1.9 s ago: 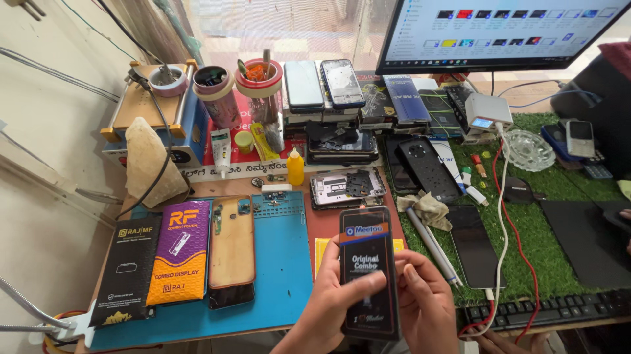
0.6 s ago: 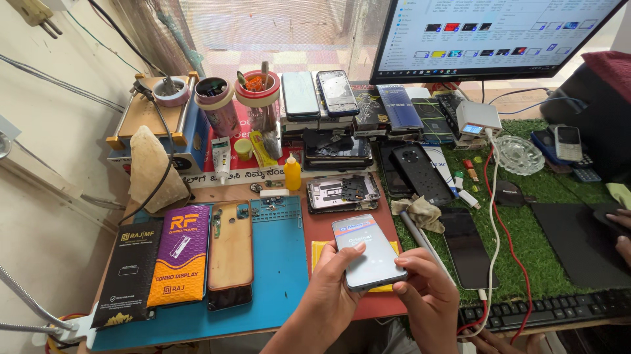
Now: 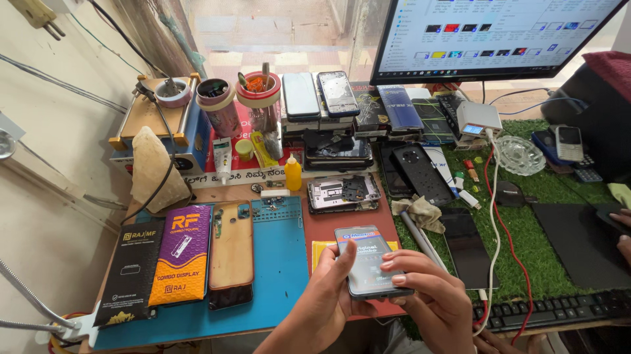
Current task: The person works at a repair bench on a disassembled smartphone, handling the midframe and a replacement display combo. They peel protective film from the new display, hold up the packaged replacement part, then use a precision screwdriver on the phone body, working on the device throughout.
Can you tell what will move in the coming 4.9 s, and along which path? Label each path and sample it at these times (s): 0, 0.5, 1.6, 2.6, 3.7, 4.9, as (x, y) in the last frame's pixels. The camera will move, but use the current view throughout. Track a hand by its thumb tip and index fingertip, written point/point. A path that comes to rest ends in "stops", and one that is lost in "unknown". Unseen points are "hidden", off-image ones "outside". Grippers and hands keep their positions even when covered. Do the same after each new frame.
smartphone with new display and open back: (371, 262) (370, 269) (371, 262) (371, 254) (376, 248) (374, 246)
left hand: (344, 246)/(358, 249) (364, 311)/(360, 279) (368, 300)/(363, 290) (390, 287)/(390, 274) (397, 287)/(397, 273) (384, 309)/(377, 296)
right hand: (391, 299)/(396, 280) (396, 302)/(403, 283) (390, 306)/(394, 288) (407, 289)/(409, 276) (415, 287)/(416, 274) (398, 269)/(388, 245)

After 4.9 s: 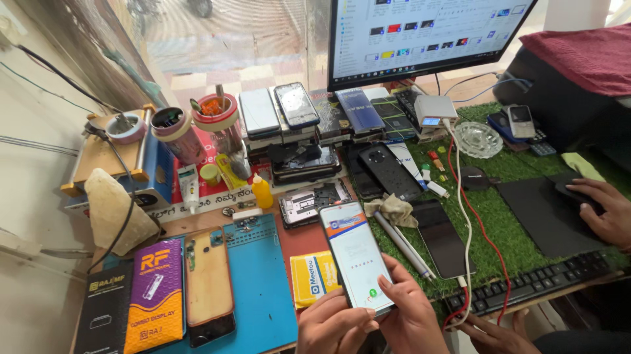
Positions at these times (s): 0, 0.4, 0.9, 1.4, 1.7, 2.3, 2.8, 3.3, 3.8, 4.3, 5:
smartphone with new display and open back: (358, 259) (355, 253) (350, 256) (351, 257) (351, 261) (362, 271) (365, 272) (362, 271) (349, 264) (348, 267) (354, 273)
left hand: (376, 325)/(367, 313) (332, 281)/(313, 252) (312, 251)/(337, 242) (315, 252)/(337, 244) (315, 256)/(339, 249) (330, 265)/(353, 260) (333, 267)/(355, 261) (329, 261)/(351, 262) (313, 258)/(337, 253) (312, 260)/(337, 252) (322, 257)/(342, 259)
right hand: (386, 278)/(372, 254) (382, 277)/(380, 249) (379, 304)/(386, 270) (369, 312)/(385, 274) (381, 276)/(402, 245) (391, 235)/(385, 228) (398, 235)/(390, 229) (421, 234)/(408, 237) (379, 290)/(383, 258) (373, 276)/(356, 253) (382, 267)/(361, 251)

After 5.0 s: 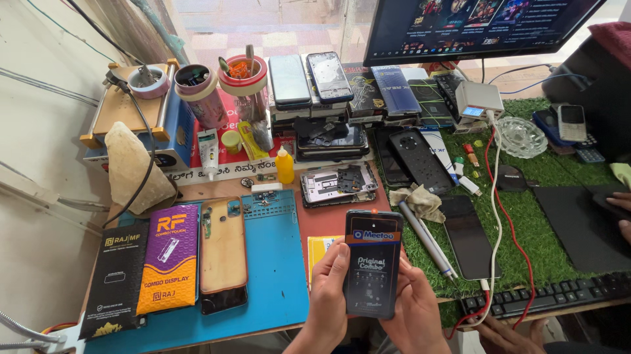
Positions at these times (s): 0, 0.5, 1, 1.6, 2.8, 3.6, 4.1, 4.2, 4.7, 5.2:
smartphone with new display and open back: (372, 264) (389, 246) (354, 260) stops
grey electric precision screwdriver with blue cap: (427, 239) (427, 239) (427, 239) (427, 239) (427, 239) (422, 231) (424, 234) (427, 232) (431, 244) (430, 255)
left hand: (344, 244)/(365, 249) (318, 245)/(338, 232) (334, 275)/(311, 234) (333, 291)/(314, 232) outside/(421, 345) outside/(394, 330) (340, 293)/(325, 237) (340, 293)/(325, 240) (367, 281)/(352, 248) (430, 253)/(415, 255)
right hand: (405, 262)/(384, 242) (395, 261)/(388, 246) (373, 280)/(358, 255) (364, 290)/(365, 250) (424, 157)/(436, 148) (421, 230)/(425, 222) (422, 242)/(431, 237) (426, 240)/(434, 240) (428, 259)/(448, 255) (428, 266)/(444, 260)

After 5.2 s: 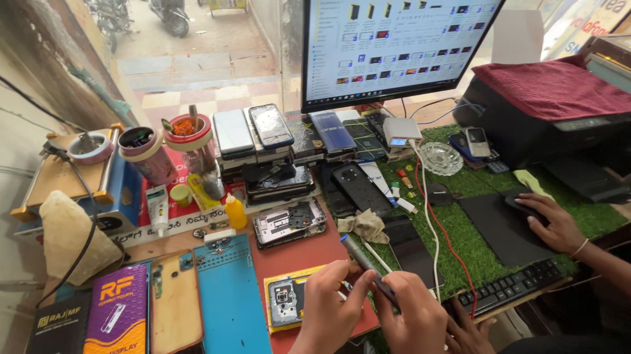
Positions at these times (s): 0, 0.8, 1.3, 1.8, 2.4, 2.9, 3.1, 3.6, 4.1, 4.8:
grey electric precision screwdriver with blue cap: (372, 274) (395, 273) (402, 268) (444, 230) (434, 230) (414, 224) (412, 229) (422, 232) (438, 203) (427, 200)
left hand: (373, 273)/(362, 277) (331, 256)/(323, 259) (322, 265)/(323, 257) (295, 322)/(277, 280) (298, 327)/(274, 275) (299, 328)/(277, 277) stops
right hand: (375, 286)/(387, 277) (399, 289)/(388, 270) (409, 280)/(395, 268) (432, 230)/(431, 230) (422, 231)/(423, 229) (414, 234)/(407, 226) (416, 238)/(406, 233) (431, 232)/(416, 232) (416, 199)/(431, 201) (406, 198)/(421, 197)

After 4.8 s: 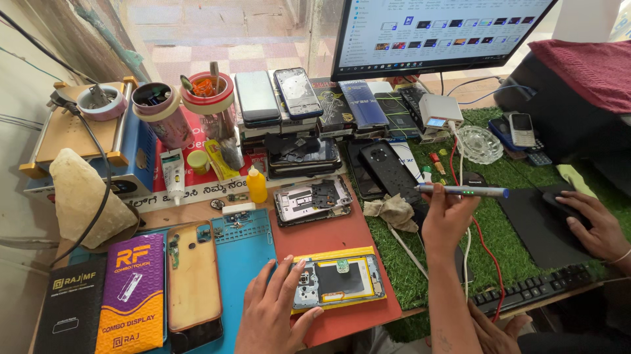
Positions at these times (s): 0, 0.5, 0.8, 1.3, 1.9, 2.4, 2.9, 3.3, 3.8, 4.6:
grey electric precision screwdriver with blue cap: (462, 190) (457, 190) (463, 192) (438, 248) (432, 246) (433, 248) (433, 254) (397, 231) (385, 223) (387, 223)
right hand: (440, 186)/(455, 185) (434, 187)/(450, 184) (438, 187)/(457, 184) (418, 249)/(427, 241) (412, 248)/(422, 241) (411, 250)/(422, 242) (405, 254)/(420, 245) (378, 245)/(389, 235) (370, 242)/(387, 235) (372, 244)/(379, 230)

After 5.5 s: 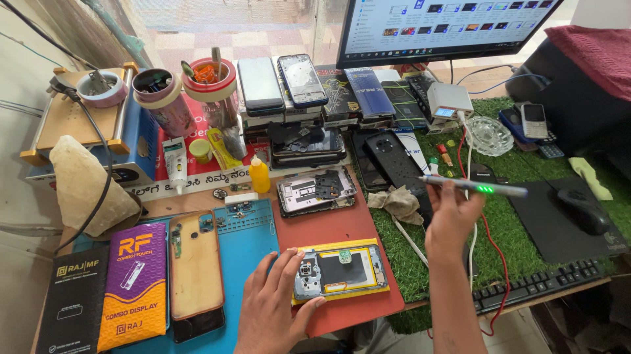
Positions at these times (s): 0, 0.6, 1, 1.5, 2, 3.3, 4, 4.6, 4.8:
grey electric precision screwdriver with blue cap: (474, 186) (462, 175) (465, 178) (370, 227) (338, 233) (359, 217) (353, 218) stops
right hand: (448, 184)/(461, 182) (435, 175)/(449, 171) (439, 176)/(451, 172) (346, 242)/(359, 210) (320, 250)/(329, 215) (338, 234)/(348, 205) (333, 237)/(343, 207) stops

